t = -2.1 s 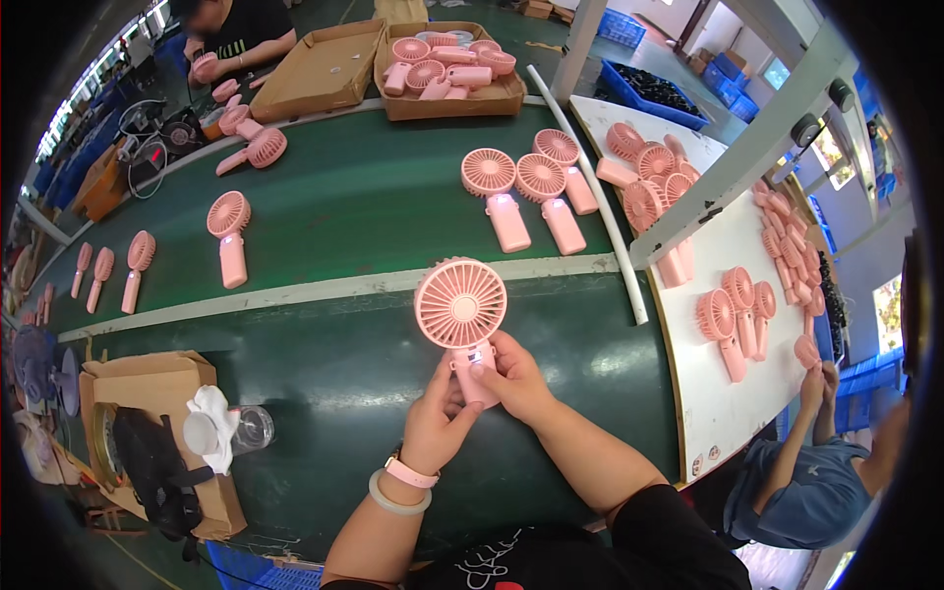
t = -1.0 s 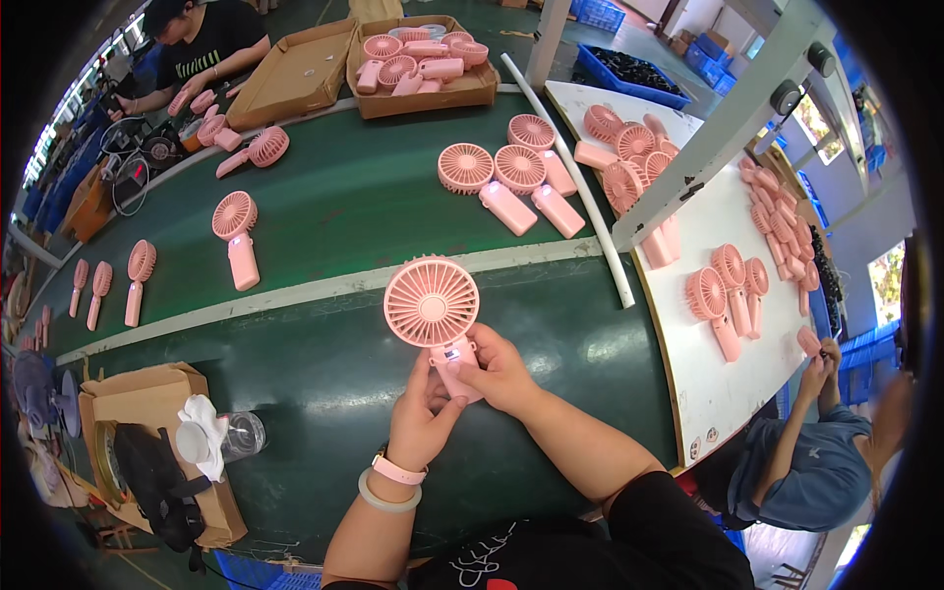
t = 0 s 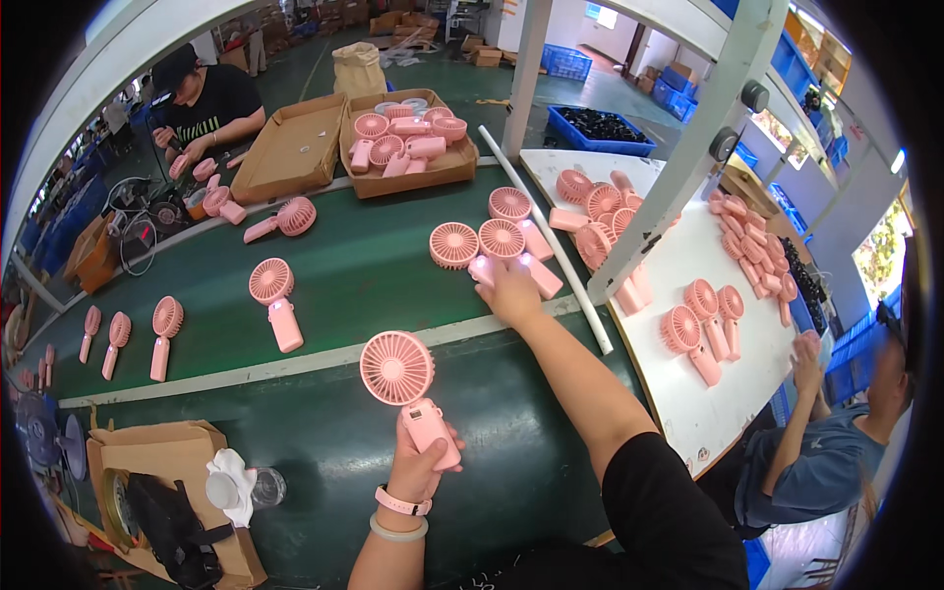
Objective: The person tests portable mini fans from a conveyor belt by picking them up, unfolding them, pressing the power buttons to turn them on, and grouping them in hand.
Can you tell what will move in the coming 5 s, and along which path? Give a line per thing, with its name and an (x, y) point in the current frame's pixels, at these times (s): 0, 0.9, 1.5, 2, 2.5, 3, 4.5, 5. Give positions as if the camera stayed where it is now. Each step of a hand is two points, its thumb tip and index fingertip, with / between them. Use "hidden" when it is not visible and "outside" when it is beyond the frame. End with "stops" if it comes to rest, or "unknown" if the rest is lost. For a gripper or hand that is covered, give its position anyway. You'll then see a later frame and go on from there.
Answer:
pink mini fan: (409, 395) (381, 412) (377, 417) (374, 416) (379, 412) (376, 408) (383, 405) (376, 410)
pink mini fan: (468, 255) (450, 362) (441, 366) (443, 362) (438, 365) (400, 388) stops
pink mini fan: (276, 301) (276, 301) (276, 301) (276, 301) (276, 301) (276, 301) (444, 362) (455, 350)
left hand: (445, 438)/(427, 407) (441, 449)/(422, 429) (435, 454)/(413, 420) (430, 453)/(409, 410) (421, 451)/(412, 400) (403, 441)/(422, 407) (420, 443)/(418, 401) (417, 452)/(417, 405)
right hand: (481, 289)/(490, 255) (468, 384)/(445, 374) (448, 401)/(440, 375) (447, 397)/(439, 369) (445, 403)/(438, 379) (439, 411)/(430, 403) (484, 391)/(461, 370) (498, 360)/(462, 366)

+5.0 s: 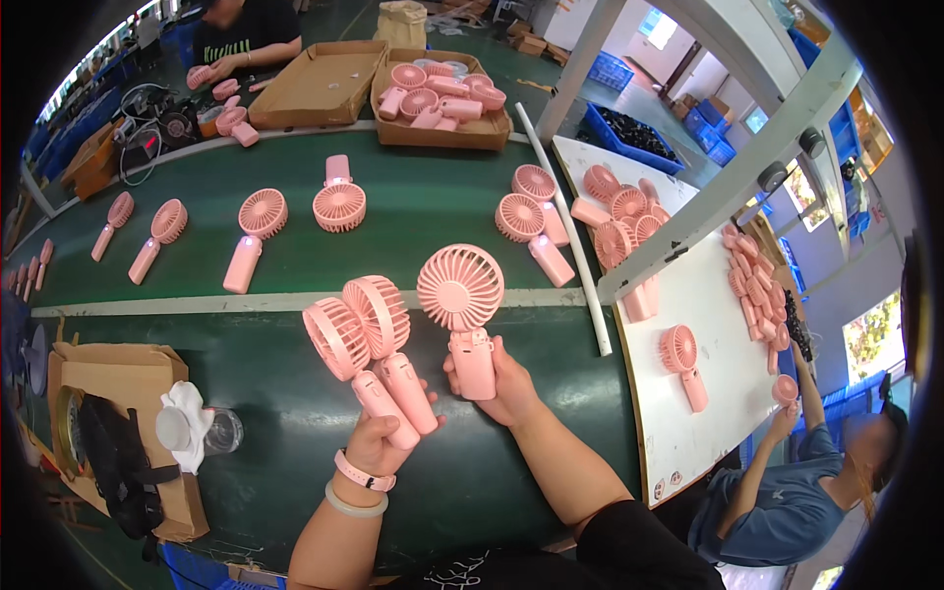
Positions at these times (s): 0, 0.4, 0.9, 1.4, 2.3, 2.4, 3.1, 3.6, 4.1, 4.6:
pink mini fan: (357, 367) (357, 369) (358, 370) (361, 372) (362, 388) (362, 391) (346, 383) (402, 333) (427, 343) (430, 345)
pink mini fan: (389, 350) (390, 351) (392, 353) (397, 356) (404, 373) (408, 377) (383, 367) (426, 376) (467, 341) (469, 340)
pink mini fan: (465, 316) (459, 329) hidden hidden (468, 330) (471, 328) (441, 360) (458, 434) (518, 345) (518, 344)
left hand: (394, 421)/(402, 369) (393, 424)/(401, 371) (393, 427)/(402, 374) (398, 432)/(403, 373) (406, 455)/(422, 392) (411, 459)/(425, 396) (405, 431)/(414, 372) (462, 449)/(459, 404) (456, 444)/(424, 367) (458, 449)/(426, 369)
right hand: (497, 339)/(456, 338) (460, 371)/(459, 334) unknown

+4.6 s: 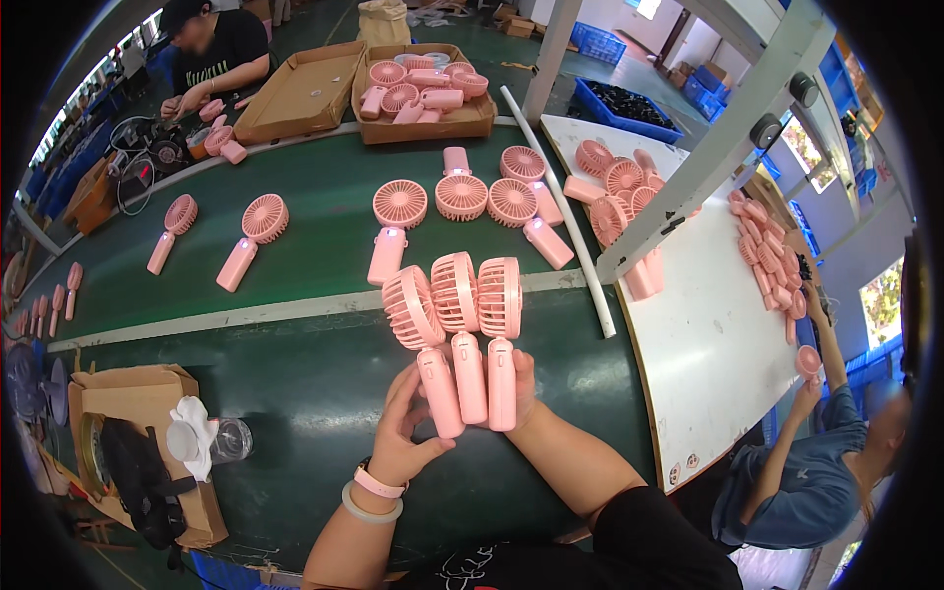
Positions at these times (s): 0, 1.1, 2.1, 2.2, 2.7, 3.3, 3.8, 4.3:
pink mini fan: (423, 341) (363, 373) (434, 196) (424, 143) hidden hidden hidden hidden
pink mini fan: (463, 333) (579, 331) (688, 320) stops
pink mini fan: (500, 336) (601, 342) (725, 377) (725, 377) hidden hidden hidden hidden
pink mini fan: (395, 227) (395, 227) (395, 227) (395, 227) (452, 208) (427, 249) (458, 235) (420, 284)
left hand: (459, 445)/(422, 365) (411, 401)/(390, 362) (437, 403)/(441, 372) (442, 405)/(451, 378) (446, 417)/(456, 396) (438, 406)/(440, 381) (409, 341)/(419, 321) (439, 366)/(426, 324)
right hand: (523, 349)/(444, 350) (608, 338)/(571, 330) (442, 205)/(428, 217) (446, 158)/(433, 166) (475, 249)/(489, 224) (475, 274)/(418, 288) (476, 283)/(429, 285) (428, 331)/(423, 299)

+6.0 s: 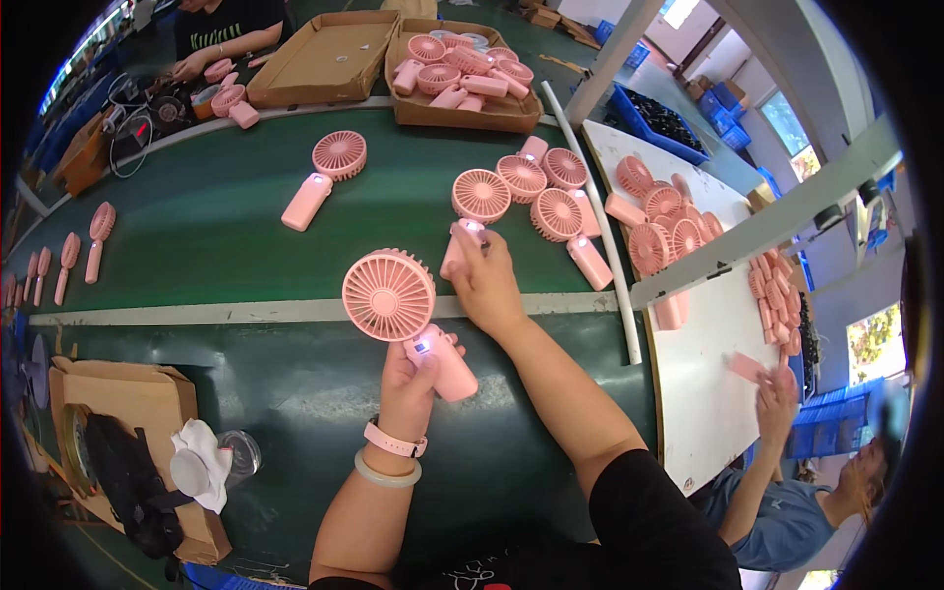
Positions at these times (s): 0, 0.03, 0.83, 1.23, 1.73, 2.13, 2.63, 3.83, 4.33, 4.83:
pink mini fan: (407, 320) (406, 321) (403, 321) (398, 317) (378, 314) (378, 322) (386, 328) (378, 326) (373, 336) (380, 340)
pink mini fan: (474, 218) (473, 218) (489, 283) (493, 291) (489, 299) (483, 305) (489, 299) (416, 308) (415, 315) (422, 316)
pink mini fan: (569, 235) (569, 235) (569, 235) (569, 235) (569, 235) (569, 235) (569, 235) (494, 282) (502, 280) (491, 300)
left hand: (435, 353)/(429, 324) (435, 355)/(429, 324) (437, 356)/(423, 321) (431, 352)/(417, 318) (438, 361)/(409, 320) (453, 376)/(432, 348) (457, 390)/(437, 337) (425, 389)/(432, 328) (423, 401)/(429, 331) (439, 406)/(442, 338)
right hand: (460, 266)/(461, 239) (454, 267)/(455, 238) (528, 322)/(482, 305) (534, 312)/(481, 318) (494, 337)/(481, 306) (482, 349)/(482, 306) (483, 341)/(484, 302) (542, 308)/(495, 307) (537, 308)/(493, 306) (491, 340)/(488, 305)

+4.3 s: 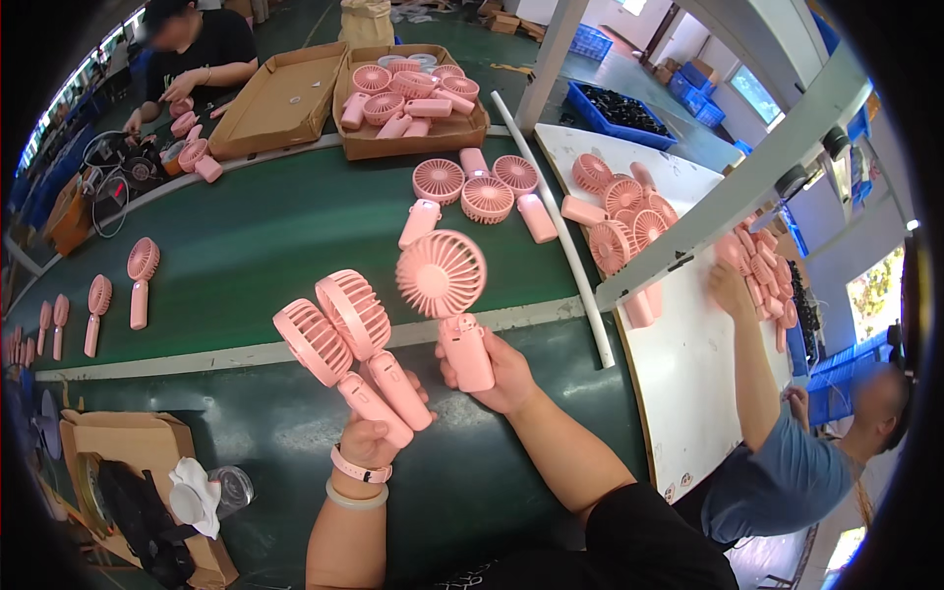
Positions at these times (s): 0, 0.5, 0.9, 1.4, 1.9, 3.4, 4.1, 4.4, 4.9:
pink mini fan: (338, 370) (345, 370) (350, 371) (350, 377) (357, 380) (417, 332) (426, 330) (524, 379) (687, 350)
pink mini fan: (373, 347) (380, 344) (387, 346) (385, 348) (392, 350) (448, 330) (454, 330) (551, 398) (705, 348)
pink mini fan: (451, 304) (445, 323) (447, 323) (444, 325) (453, 317) (490, 334) (490, 333) (576, 409) (719, 342)
left hand: (384, 429)/(385, 361) (397, 432)/(400, 366) (403, 434)/(403, 368) (409, 436)/(402, 363) (421, 434)/(407, 359) (442, 413)/(447, 376) (417, 388)/(412, 370) (423, 393)/(420, 371) (437, 399)/(436, 378)
right hand: (488, 327)/(447, 330) (449, 363)/(445, 328) (445, 363)/(443, 326) (444, 366)/(442, 326) (446, 359)/(445, 320) (517, 350)/(451, 343) (501, 344)/(446, 330) (565, 459)/(528, 396) (681, 372)/(709, 350)

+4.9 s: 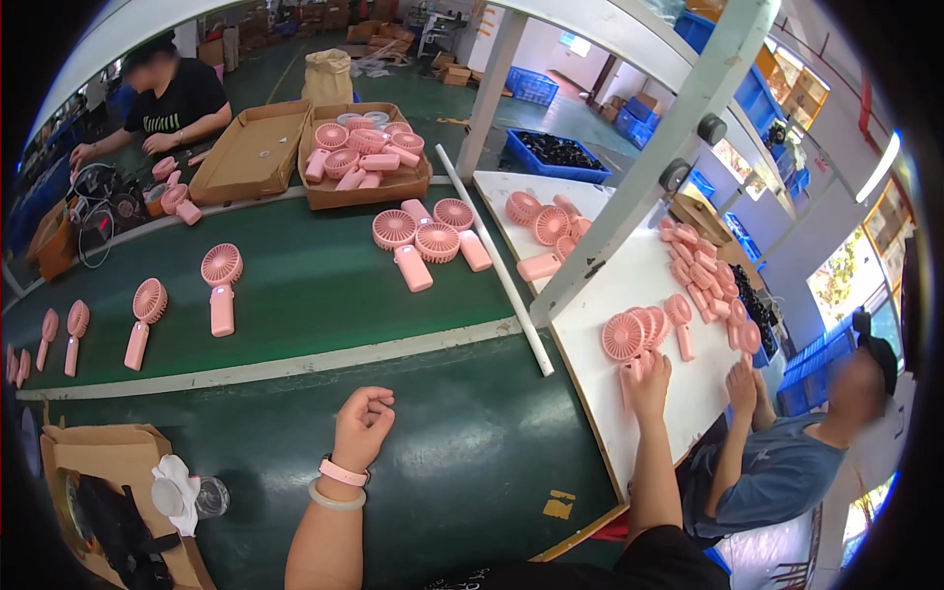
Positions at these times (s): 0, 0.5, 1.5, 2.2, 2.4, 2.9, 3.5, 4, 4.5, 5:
pink mini fan: (401, 246) (401, 246) (402, 330) (395, 346) (396, 347) (395, 348) (407, 352) (356, 369) stops
left hand: (391, 413)/(389, 395) (385, 416)/(387, 398) (385, 412)/(390, 392) (409, 425)/(388, 376) (404, 424)/(383, 374) (403, 424)/(383, 375) (414, 427)/(394, 374) (390, 411)/(359, 375) (387, 407)/(367, 373) (389, 406)/(373, 377)
right hand: (625, 376)/(649, 352) (435, 338)/(438, 314) (428, 377)/(407, 351) (405, 380)/(397, 358) (405, 383)/(399, 357) (404, 385)/(397, 361) (419, 381)/(403, 360) (381, 405)/(371, 375) (639, 206)/(687, 187) (465, 388)/(445, 363)

